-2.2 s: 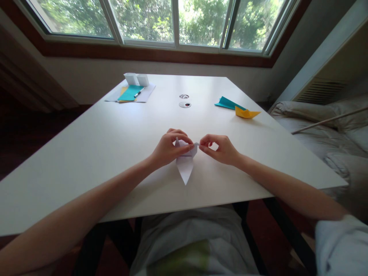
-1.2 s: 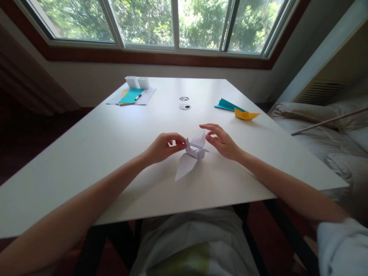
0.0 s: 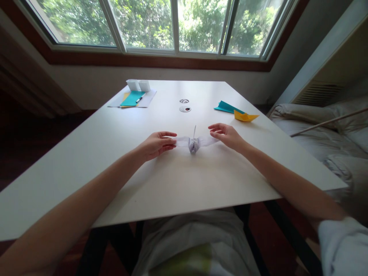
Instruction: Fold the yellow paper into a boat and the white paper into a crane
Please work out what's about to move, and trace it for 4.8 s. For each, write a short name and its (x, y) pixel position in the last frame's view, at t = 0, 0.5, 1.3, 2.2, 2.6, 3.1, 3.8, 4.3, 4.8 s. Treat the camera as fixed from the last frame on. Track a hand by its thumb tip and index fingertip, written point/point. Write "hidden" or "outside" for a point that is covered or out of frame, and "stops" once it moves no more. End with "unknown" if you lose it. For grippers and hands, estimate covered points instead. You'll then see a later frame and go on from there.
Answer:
white paper crane: (194, 144) (196, 151) (206, 136) (254, 124) stops
left hand: (178, 142)/(177, 136) (179, 142)/(179, 137) (180, 138)/(179, 139) (180, 138)/(179, 139) (180, 139)/(179, 139) (173, 136)/(175, 137) (188, 153)/(178, 138) (187, 153)/(179, 139) unknown
right hand: (209, 134)/(208, 130) (201, 141)/(196, 140) (215, 135)/(218, 135) (256, 127)/(259, 126) (255, 126)/(259, 126) (260, 104)/(262, 100) (194, 153)/(198, 136) unknown

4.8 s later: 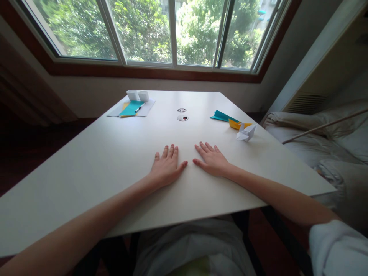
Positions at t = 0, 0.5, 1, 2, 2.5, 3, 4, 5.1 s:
white paper crane: (247, 133) (247, 133) (247, 133) (247, 133) (247, 133) (247, 133) (245, 133) (191, 138)

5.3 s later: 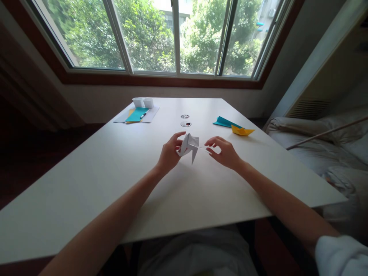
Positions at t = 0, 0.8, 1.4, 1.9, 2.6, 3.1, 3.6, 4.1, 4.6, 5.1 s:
white paper crane: (190, 145) (201, 151) (204, 148) (200, 154) (197, 151) (192, 145) (188, 144) (190, 146) (198, 142) (195, 149)
left hand: (190, 150)/(186, 134) (194, 146)/(197, 145) (197, 153)/(198, 148) (199, 162)/(200, 148) (198, 154)/(194, 145) (194, 147)/(193, 143) unknown
right hand: (209, 150)/(204, 147) (205, 146)/(203, 146) (204, 148)/(203, 148) (204, 150)/(203, 150) (204, 157)/(202, 152) (205, 148)/(206, 146) (207, 144)/(207, 142) (205, 149)/(206, 140) (204, 150)/(202, 148) (203, 149)/(201, 147)

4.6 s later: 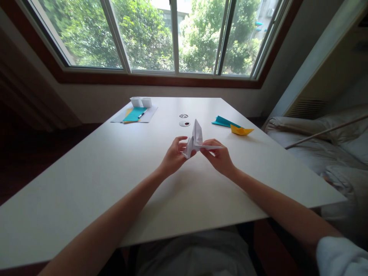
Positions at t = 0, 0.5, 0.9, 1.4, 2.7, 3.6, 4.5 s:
white paper crane: (195, 143) (192, 150) (181, 141) (181, 145) (186, 145) (194, 147) (194, 148)
left hand: (197, 154)/(190, 141) (188, 146)/(196, 149) (186, 142)/(181, 138) (190, 149)/(184, 137) (174, 147)/(181, 135) (177, 145)/(171, 131) (197, 152)/(193, 141)
right hand: (202, 150)/(200, 148) (200, 150)/(198, 148) (207, 143)/(210, 137) (198, 149)/(198, 148) (201, 151)/(197, 148) (198, 149)/(198, 148) (200, 150)/(199, 143)

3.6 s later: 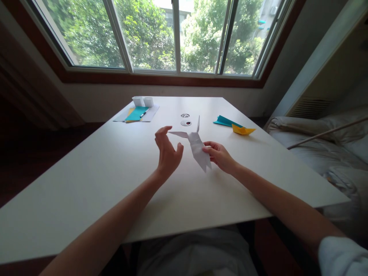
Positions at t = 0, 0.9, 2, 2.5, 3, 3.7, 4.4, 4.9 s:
left hand: (180, 143)/(175, 130) (201, 150)/(196, 139) (198, 147)/(199, 143) (201, 149)/(194, 146) (197, 150)/(199, 148) (194, 148)/(192, 143) (195, 145)/(193, 145) (191, 143)/(190, 143)
right hand: (201, 148)/(201, 147) (204, 149)/(202, 142) (202, 150)/(200, 143) (204, 149)/(202, 136) (204, 148)/(201, 137) (203, 150)/(202, 137) (207, 144)/(206, 139) (207, 142)/(204, 141)

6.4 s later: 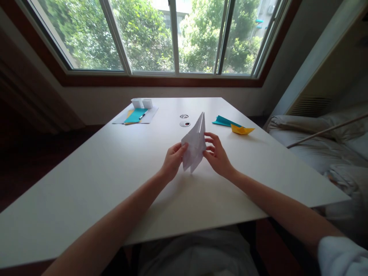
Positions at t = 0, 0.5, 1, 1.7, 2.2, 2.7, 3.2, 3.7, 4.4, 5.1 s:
white paper crane: (194, 145) (195, 146) (193, 149) (195, 150) (195, 153) (196, 155) (196, 152) (198, 151) (197, 149) (197, 147)
left hand: (190, 143)/(191, 146) (188, 149)/(191, 146) (193, 150)/(193, 146) (189, 147)/(188, 149) (193, 147)/(192, 146) (195, 149)/(194, 146) (194, 149)/(191, 146) (194, 149)/(182, 134) (196, 152)/(197, 151) (189, 147)/(189, 142)
right hand: (202, 152)/(205, 135) (201, 147)/(203, 141) (200, 152)/(198, 145) (204, 146)/(204, 141) (198, 158)/(196, 142) (200, 159)/(197, 140) (207, 152)/(200, 142) (207, 148)/(204, 135) (208, 145)/(202, 143) (210, 143)/(206, 142)

